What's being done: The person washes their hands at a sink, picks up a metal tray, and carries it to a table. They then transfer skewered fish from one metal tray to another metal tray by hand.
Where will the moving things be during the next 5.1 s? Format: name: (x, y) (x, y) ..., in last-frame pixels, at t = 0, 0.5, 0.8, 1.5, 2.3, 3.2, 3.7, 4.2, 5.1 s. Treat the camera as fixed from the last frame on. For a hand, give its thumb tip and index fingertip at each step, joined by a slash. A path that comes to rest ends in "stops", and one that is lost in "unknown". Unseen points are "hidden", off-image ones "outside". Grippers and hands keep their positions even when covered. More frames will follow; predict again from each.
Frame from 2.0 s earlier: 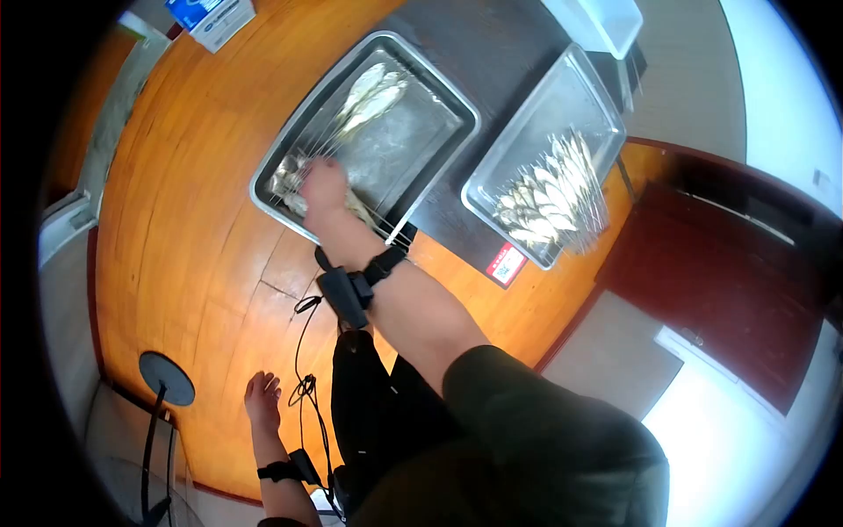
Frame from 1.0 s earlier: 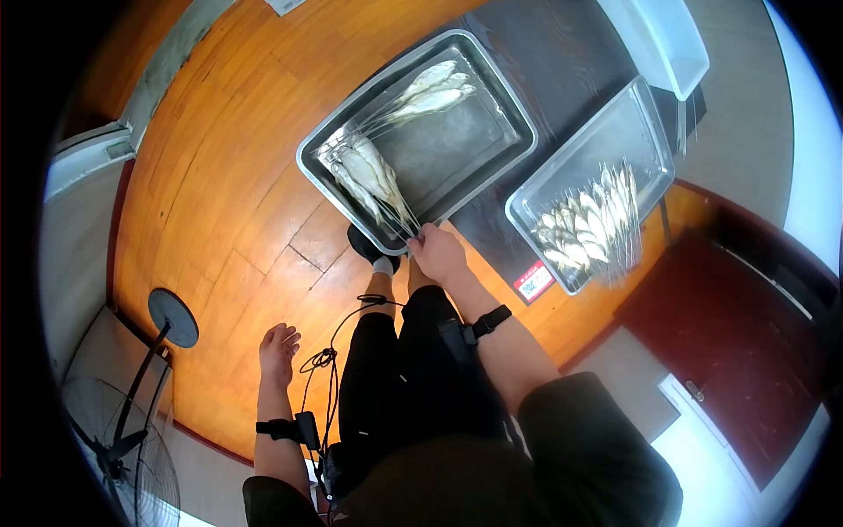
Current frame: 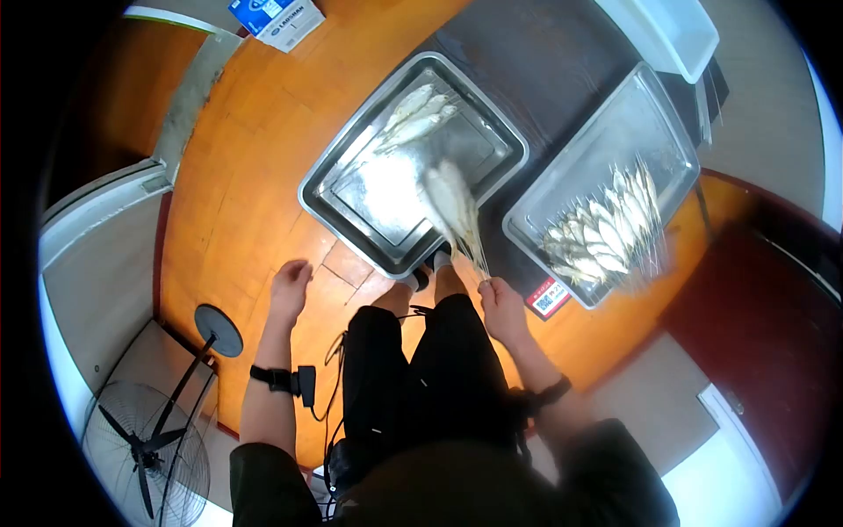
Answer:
bunch of skewered fish: (450, 198) (471, 158) stops
left hand: (308, 261)/(307, 260) (376, 157)/(367, 138) (382, 156)/(373, 144) (409, 155)/(408, 159) (382, 138)/(369, 139) (390, 154)/(377, 159) (393, 155)/(378, 161) (395, 153)/(382, 159) (411, 187)/(404, 187)
right hand: (482, 279)/(484, 287) (417, 224)/(406, 227) (410, 212)/(399, 212) (427, 219)/(420, 217) (413, 222)/(431, 216) (417, 189)/(415, 197) (403, 161)/(401, 175) (417, 165)/(416, 176) (439, 184)/(439, 193)

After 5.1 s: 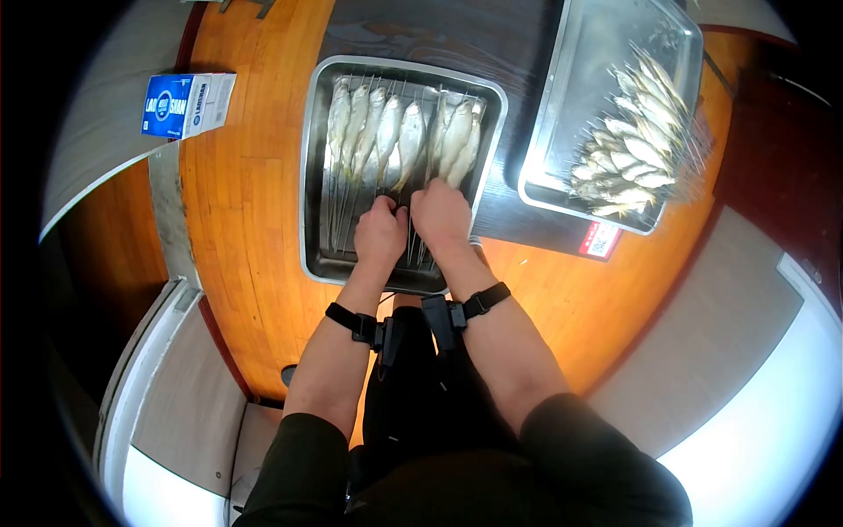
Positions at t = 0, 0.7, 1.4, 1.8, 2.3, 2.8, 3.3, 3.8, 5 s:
bunch of skewered fish: (445, 138) (428, 139) (435, 139) stops
left hand: (400, 205)/(393, 207) (403, 200)/(405, 207) (404, 207)/(405, 209) (405, 204)/(401, 200) (411, 203)/(407, 202) (425, 205)/(418, 208) (426, 203)/(417, 210) (425, 207)/(416, 210) (410, 229)/(401, 226)
right hand: (426, 189)/(432, 195) (416, 196)/(406, 196) (419, 190)/(419, 189) (436, 195)/(449, 200) (438, 189)/(450, 193) (437, 198)/(448, 201) (440, 200)/(448, 205) (459, 197)/(464, 189) (673, 222)/(682, 207)

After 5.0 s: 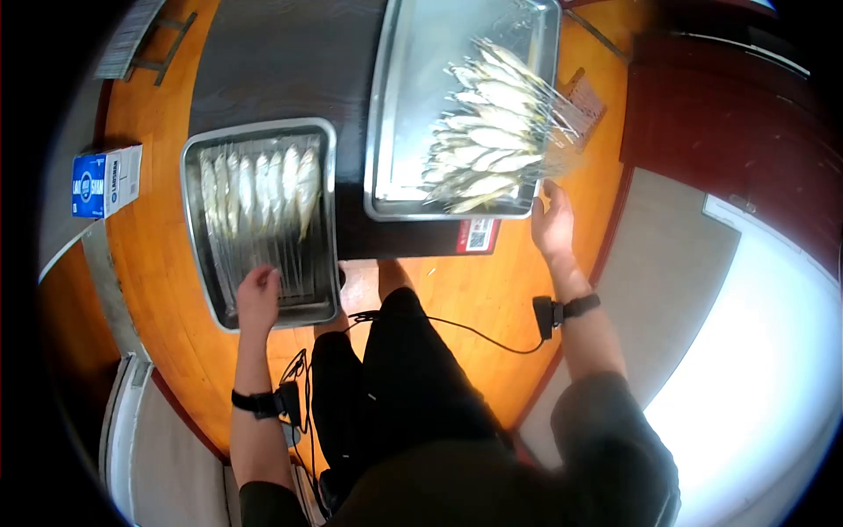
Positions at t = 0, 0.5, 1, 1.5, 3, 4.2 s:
large bunch of skewered fish: hidden (497, 142) (497, 142) (494, 139) (492, 133) (402, 142)
left hand: (277, 269)/(273, 268) (325, 264)/(318, 261) (332, 271)/(325, 268) (331, 268)/(324, 267) (338, 257)/(329, 255) (387, 221)/(401, 223)
right hand: (537, 199)/(545, 181) (549, 170)/(542, 149) (548, 157)/(544, 137) (549, 153)/(544, 138) (549, 159)/(548, 147) (397, 206)/(406, 206)

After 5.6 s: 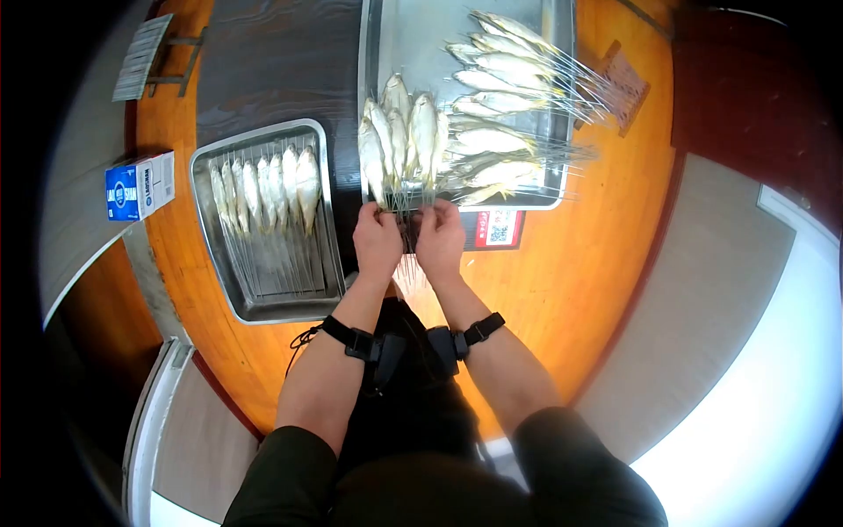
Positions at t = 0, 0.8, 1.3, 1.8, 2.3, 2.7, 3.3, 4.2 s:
skewered fish: (371, 155) (370, 148) (383, 144) (340, 144) (233, 186) (224, 192) (233, 188) (258, 283)
skewered fish: hidden hidden (395, 135) (385, 125) (271, 167) (247, 182) (253, 181) (241, 277)
left hand: (384, 209)/(381, 206) (379, 210)/(373, 215) (380, 211)/(372, 210) (320, 227)/(319, 217) (232, 255)/(231, 251) (222, 247)/(222, 242) (233, 244)/(238, 236) (208, 310)/(212, 304)
right hand: (429, 206)/(432, 200) (408, 203)/(417, 207) (394, 202)/(403, 202) (373, 215)/(375, 224) (274, 265)/(277, 267) (243, 261)/(247, 267) (245, 256)/(249, 261) (232, 237)/(237, 226)

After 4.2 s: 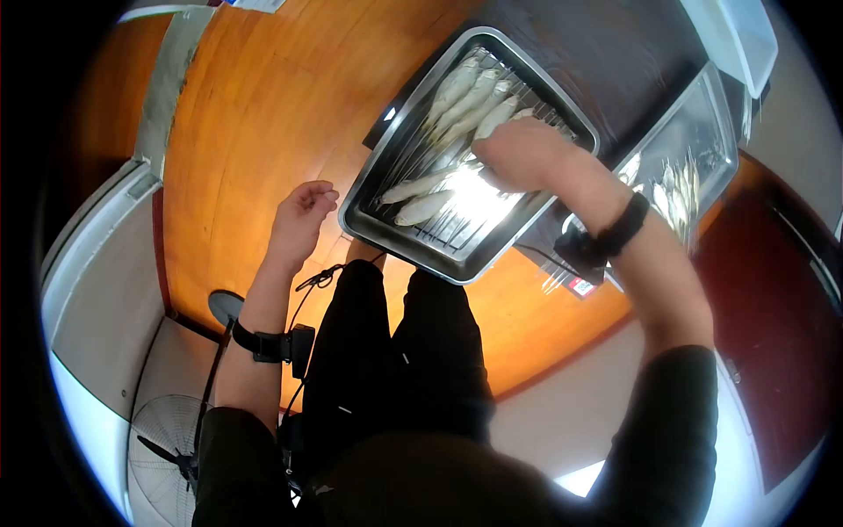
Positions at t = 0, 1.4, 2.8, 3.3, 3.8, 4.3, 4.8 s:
skewered fish: (423, 208) (407, 198) (396, 187) stops
skewered fish: (412, 188) (394, 189) (383, 178) stops
pair of skewered fish: (628, 206) (628, 206) (628, 206) (622, 206) (617, 203) (583, 205) (435, 222)
left hand: (331, 192)/(332, 186) (343, 197)/(342, 191) (341, 194)/(339, 187) (366, 191)/(356, 181) (388, 218)/(378, 205) (337, 235)/(329, 226) (321, 256)/(315, 249)
right hand: (493, 165)/(498, 156) (439, 131)/(448, 111) (610, 216)/(618, 213) (591, 244)/(600, 250) (589, 245)/(584, 251) (605, 285)/(603, 287) (503, 193)/(511, 186)

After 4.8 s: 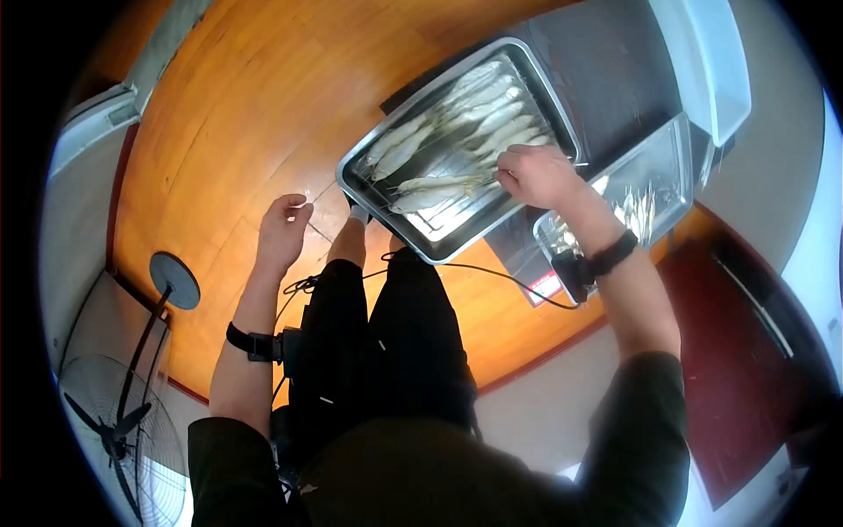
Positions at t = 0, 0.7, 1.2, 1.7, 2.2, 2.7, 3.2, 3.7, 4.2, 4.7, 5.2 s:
large bunch of skewered fish: (595, 190) (595, 190) (595, 190) (595, 190) (595, 190) (595, 190) (595, 190) (595, 190) (595, 190) (595, 190) (588, 206)
pair of skewered fish: (428, 192) (419, 179) (410, 167) (408, 165) (420, 167) stops
left hand: (308, 202)/(301, 197) (324, 199)/(321, 197) (333, 195)/(329, 191) (337, 196)/(334, 192) (342, 198)/(339, 194) (344, 201)/(340, 200) (348, 202)/(343, 198) (356, 200)/(350, 194) (359, 203)/(356, 198) (355, 218)/(351, 212) (355, 220)/(351, 214)
right hand: (505, 170)/(512, 167) (485, 141)/(495, 135) (489, 124)/(486, 121) (487, 120)/(476, 115) (503, 135)/(496, 131) (481, 132)/(473, 129) (476, 134)/(471, 131) (540, 178)/(541, 170) (550, 238)/(557, 246) (552, 229)/(550, 238) (565, 242)/(564, 242)

